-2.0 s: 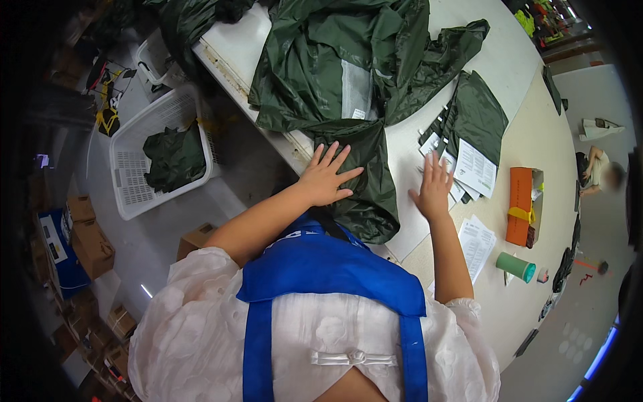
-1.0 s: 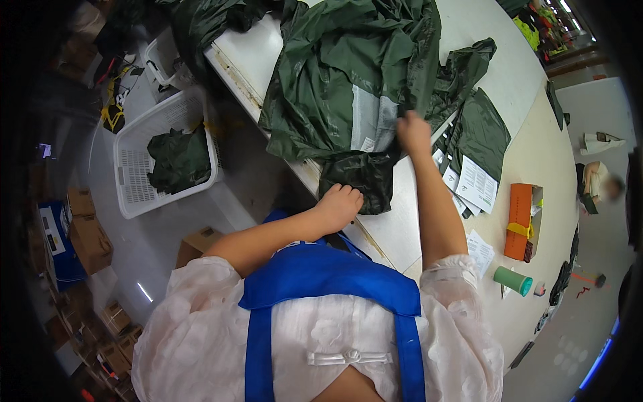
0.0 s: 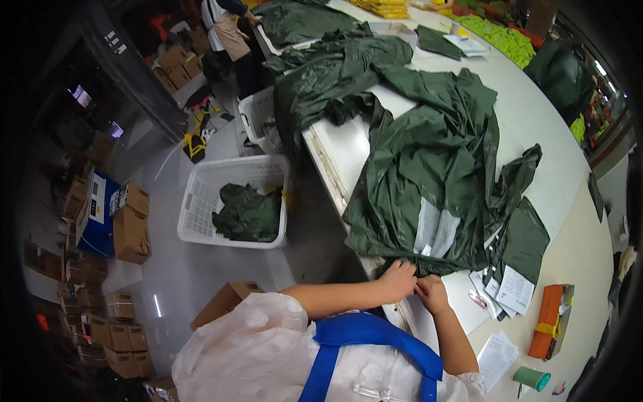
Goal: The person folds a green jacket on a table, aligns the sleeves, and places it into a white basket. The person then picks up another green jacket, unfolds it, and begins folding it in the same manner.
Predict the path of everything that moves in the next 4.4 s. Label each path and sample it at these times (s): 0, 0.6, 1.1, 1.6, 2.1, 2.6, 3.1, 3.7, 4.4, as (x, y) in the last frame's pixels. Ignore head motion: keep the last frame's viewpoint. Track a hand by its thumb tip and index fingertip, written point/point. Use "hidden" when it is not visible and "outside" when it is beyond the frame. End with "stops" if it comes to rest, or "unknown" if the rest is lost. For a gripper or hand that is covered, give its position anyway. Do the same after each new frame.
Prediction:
left hand: (406, 286)/(406, 278) (404, 277)/(406, 265) (401, 270)/(403, 260) (403, 255)/(402, 248) (396, 254)/(398, 247) (384, 264)/(386, 257) (383, 266)/(384, 264) (394, 262)/(394, 256) (412, 279)/(415, 272)
right hand: (412, 288)/(414, 283) (417, 268)/(429, 250) (426, 270)/(428, 267) (426, 270)/(433, 262) (429, 266)/(432, 261) (426, 276)/(427, 263) (424, 279)/(426, 268) (421, 271)/(424, 267) (441, 273)/(438, 264)

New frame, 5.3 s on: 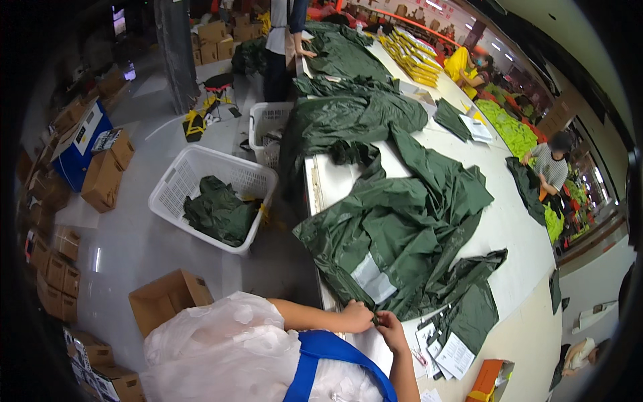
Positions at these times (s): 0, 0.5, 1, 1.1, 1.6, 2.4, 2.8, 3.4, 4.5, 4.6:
dark green jacket: (397, 226) (394, 230) (397, 230) (399, 235) (403, 224) (404, 226) (407, 228) (406, 241) stops
left hand: (370, 325)/(364, 321) (369, 325)/(370, 323) (354, 296)/(352, 295) (352, 304)/(352, 301) (356, 297)/(356, 295) (353, 291)/(351, 289) (362, 297)/(361, 295) (363, 290)/(363, 287) (364, 283)/(362, 281) (365, 284)/(363, 282)
right hand: (377, 330)/(377, 314) (372, 328)/(377, 324) (393, 326)/(398, 325) (384, 329)/(391, 323) (364, 306)/(367, 305) (363, 308)/(367, 306) (364, 302)/(367, 300) (365, 306)/(373, 300) stops

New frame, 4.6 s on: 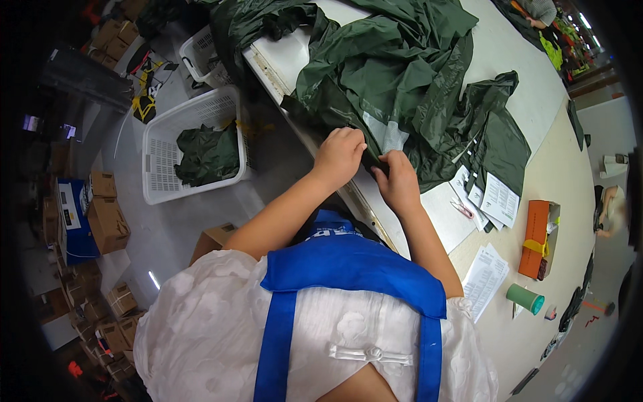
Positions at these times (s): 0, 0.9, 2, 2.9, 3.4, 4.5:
dark green jacket: (392, 75) (387, 80) (375, 109) (375, 104) (380, 103) (375, 92)
pink thread snips: (462, 210) (462, 210) (462, 210) (462, 210) (462, 210) (454, 175)
left hand: (363, 144)/(360, 142) (375, 172)/(372, 168) (358, 169)/(361, 165) (373, 178)/(373, 174) (349, 154)/(346, 152) (300, 149)/(312, 123)
right hand: (378, 170)/(384, 160) (382, 174)/(388, 162) (378, 177)/(383, 173) (377, 180)/(380, 172) (382, 183)/(386, 177) (445, 172)/(453, 170)

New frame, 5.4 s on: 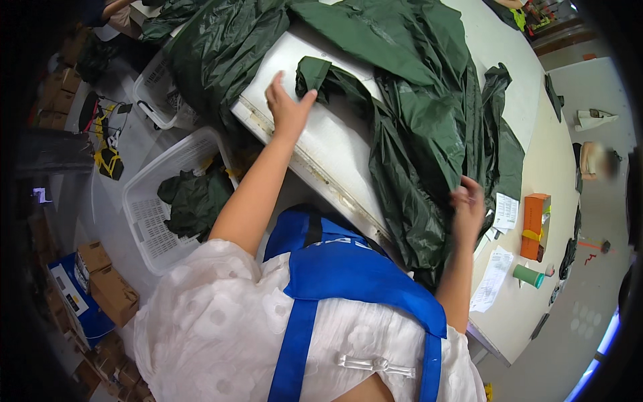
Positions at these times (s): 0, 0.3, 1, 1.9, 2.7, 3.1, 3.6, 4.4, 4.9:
dark green jacket: (422, 121) (427, 106) (441, 121) (455, 130) (432, 123) (425, 81) (416, 85) (392, 115) (395, 119)
pink thread snips: hidden hidden hidden (468, 209) (428, 203) (428, 190) (428, 170) (464, 197) (459, 179)
left hand: (314, 97)/(290, 73) (356, 115)/(364, 93) (408, 127)/(424, 121) (440, 176)/(449, 171) (409, 155)/(404, 159) (378, 132)/(381, 137) (380, 91)/(392, 93) (342, 132)/(339, 135) (374, 164)/(376, 151)
right hand: (461, 191)/(462, 181) (422, 135)/(411, 126) (453, 168)/(453, 168) (453, 208)/(474, 201) (425, 203)/(426, 193) (401, 138)/(400, 132) (430, 173)/(420, 155) (458, 207)/(449, 190) (444, 187)/(447, 165)

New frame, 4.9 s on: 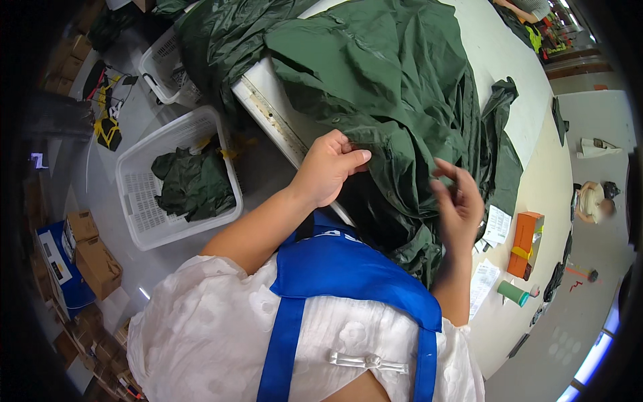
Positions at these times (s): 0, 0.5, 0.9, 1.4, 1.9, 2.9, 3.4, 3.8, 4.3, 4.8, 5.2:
pink thread snips: (451, 177) (444, 145) (460, 154) (413, 180) (409, 168) (387, 244) (402, 169) (399, 168) (397, 170) (405, 174) (406, 207)
left hand: (366, 153)/(369, 140) (363, 152)/(368, 133) (351, 146)/(360, 122) (357, 148)/(370, 138) (366, 149)/(373, 139) (355, 137)/(365, 124) (357, 139)/(365, 132) (359, 138)/(368, 132) (365, 140)/(372, 135) (364, 143)/(369, 137) (369, 144)/(373, 135)
right hand: (435, 185)/(440, 163) (423, 145)/(418, 144) (441, 155)/(437, 155) (407, 174)/(406, 156) (400, 172)/(399, 158) (385, 253)/(386, 241) (402, 179)/(415, 162) (400, 178)/(413, 161) (394, 180)/(410, 165) (402, 181)/(417, 167) (384, 204)/(386, 198)

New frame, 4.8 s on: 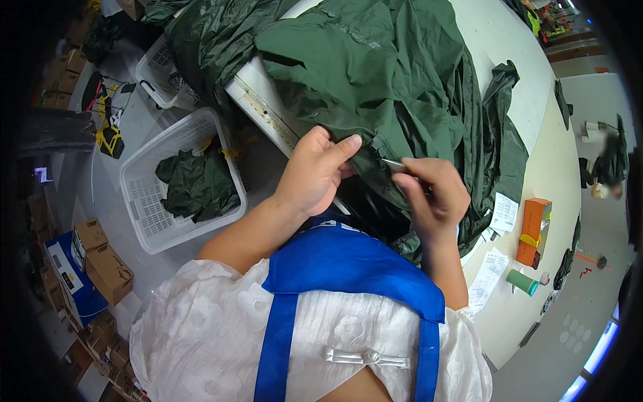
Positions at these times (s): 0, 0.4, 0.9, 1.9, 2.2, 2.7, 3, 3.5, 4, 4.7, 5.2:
dark green jacket: (377, 100) (378, 100) (378, 101) (378, 99) (378, 98) (367, 109) (349, 100) (389, 117) (376, 110) (368, 129) (411, 143)
pink thread snips: (399, 167) (402, 200) (393, 167) (399, 165) (443, 165) (409, 236) (417, 236) (335, 158) (317, 186) hidden hidden
left hand: (354, 136)/(360, 129) (359, 137)/(364, 128) (363, 156)/(360, 136) unknown
right hand: (396, 174)/(411, 159) (380, 198)/(381, 192) (385, 160)/(394, 148) (398, 178)/(409, 160) (400, 183)/(428, 144) (408, 241)/(403, 235) (410, 241)/(407, 233) (328, 160)/(331, 140) (318, 193)/(307, 166) (461, 246)/(472, 258) (489, 288)/(489, 295)

